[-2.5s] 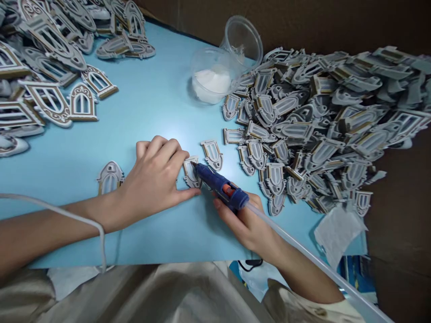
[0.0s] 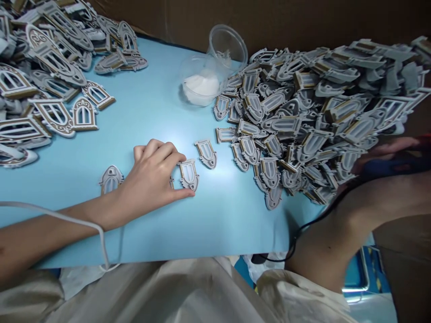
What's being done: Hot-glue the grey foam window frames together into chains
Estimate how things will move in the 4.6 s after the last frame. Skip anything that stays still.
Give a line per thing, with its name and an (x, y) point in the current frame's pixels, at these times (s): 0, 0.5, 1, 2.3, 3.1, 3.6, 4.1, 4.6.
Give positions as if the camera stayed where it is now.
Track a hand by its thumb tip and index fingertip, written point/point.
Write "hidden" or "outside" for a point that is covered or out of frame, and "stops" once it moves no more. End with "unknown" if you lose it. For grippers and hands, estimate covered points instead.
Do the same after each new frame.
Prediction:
blue hot glue gun: hidden hidden (424, 172) (398, 143) (359, 155) (301, 166) (290, 174) (285, 178)
left hand: (190, 189)/(184, 166) (185, 155)/(183, 158) (190, 160)/(183, 171) unknown

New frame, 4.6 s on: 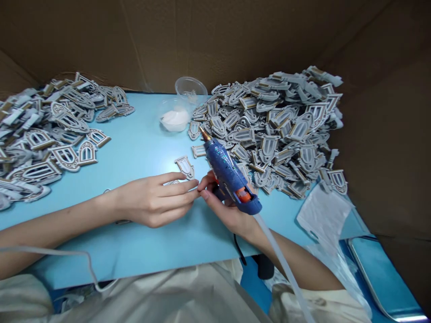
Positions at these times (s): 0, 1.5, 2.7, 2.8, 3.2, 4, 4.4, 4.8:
blue hot glue gun: (229, 175) (238, 162) (218, 162) (218, 162) (226, 161) (248, 159) (228, 175) (250, 178)
left hand: (184, 206)/(191, 207) (159, 192)/(167, 192) (186, 204)/(190, 201) (186, 204)/(189, 202) (180, 202)/(185, 200) (96, 195)/(95, 216) (119, 115)/(128, 180) (156, 124)/(155, 184)
right hand: (197, 190)/(204, 183) (204, 185)/(210, 172) (194, 186)/(199, 172) (191, 189)/(198, 173) (194, 191)/(205, 174) (207, 189)/(220, 172) (188, 204)/(199, 186) (198, 205)/(210, 188)

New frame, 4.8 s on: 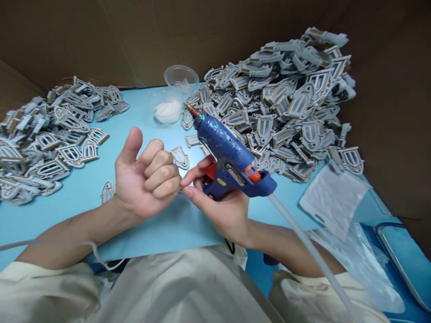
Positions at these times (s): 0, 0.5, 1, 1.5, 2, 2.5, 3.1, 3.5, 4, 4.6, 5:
blue hot glue gun: (229, 157) (226, 151) (218, 145) (213, 145) (208, 148) (212, 150) (213, 150) (214, 149) (219, 148) (220, 152) (213, 153)
left hand: (130, 111)/(136, 169) (135, 129)/(132, 165) (185, 186)/(193, 179) (180, 168)/(180, 174) (139, 118)/(127, 139) (163, 129)/(155, 143) (176, 143)/(162, 156) (168, 138)/(155, 153) (118, 148)/(124, 156) (176, 187)/(182, 191) (169, 183)/(175, 191)
right hand: (177, 186)/(190, 170) (181, 177)/(196, 164) (178, 172)/(195, 158) (182, 169)/(195, 158) (173, 175)/(191, 163) (174, 177)/(193, 163) (173, 177)/(193, 162) (178, 180)/(195, 163) (178, 179)/(199, 161) (171, 191)/(199, 168) (174, 185)/(195, 168)

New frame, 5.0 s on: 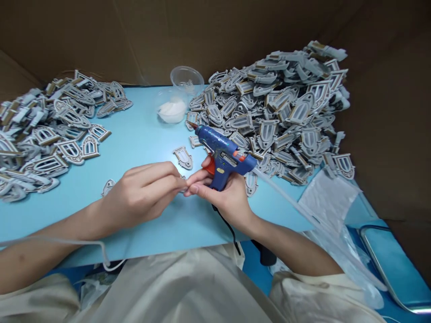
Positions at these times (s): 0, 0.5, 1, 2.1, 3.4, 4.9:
blue hot glue gun: (224, 154) (263, 137) (270, 135) (264, 138) (213, 154) (184, 185)
grey foam arched window frame: (153, 191) (153, 191) (153, 191) (153, 191) (168, 179) (169, 179)
left hand: (179, 183)/(185, 191) outside/(116, 3) (191, 75)/(189, 80) (183, 73)/(198, 42) (170, 195)/(163, 168) (168, 189)/(164, 171)
right hand: (187, 185)/(204, 168) (218, 157)/(236, 149) (224, 153)/(241, 148) (219, 157)/(237, 150) (197, 168)/(198, 171) (182, 194)/(191, 202)

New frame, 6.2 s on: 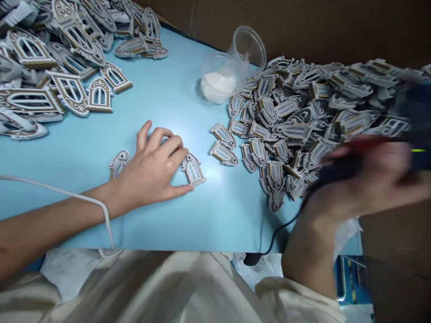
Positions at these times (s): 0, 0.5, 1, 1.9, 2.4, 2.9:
blue hot glue gun: (377, 148) (389, 169) (381, 173) (225, 191) (267, 203) (357, 229)
grey foam arched window frame: (193, 170) (194, 172) (194, 185) (191, 178) stops
left hand: (188, 181)/(187, 159) (185, 175)/(200, 142) (182, 192)/(209, 166) (192, 192)/(190, 162) (193, 190)/(187, 165) (189, 171)/(196, 181)
right hand: (386, 151)/(377, 166) outside/(423, 165) (430, 159)/(411, 173) (220, 200)/(228, 211) unknown

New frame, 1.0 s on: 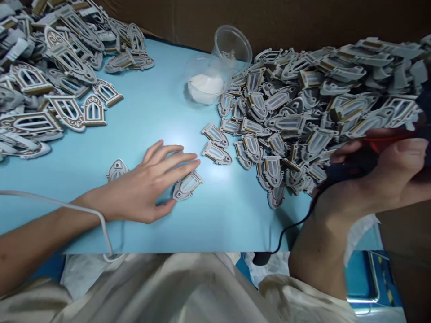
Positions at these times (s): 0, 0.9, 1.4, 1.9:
blue hot glue gun: (377, 157) (218, 189) (255, 198) (340, 219)
left hand: (177, 193)/(200, 166) (188, 193)/(183, 163) (189, 191)/(181, 167) (181, 173)/(190, 181)
right hand: (427, 138)/(411, 155) (213, 199)/(222, 209) unknown

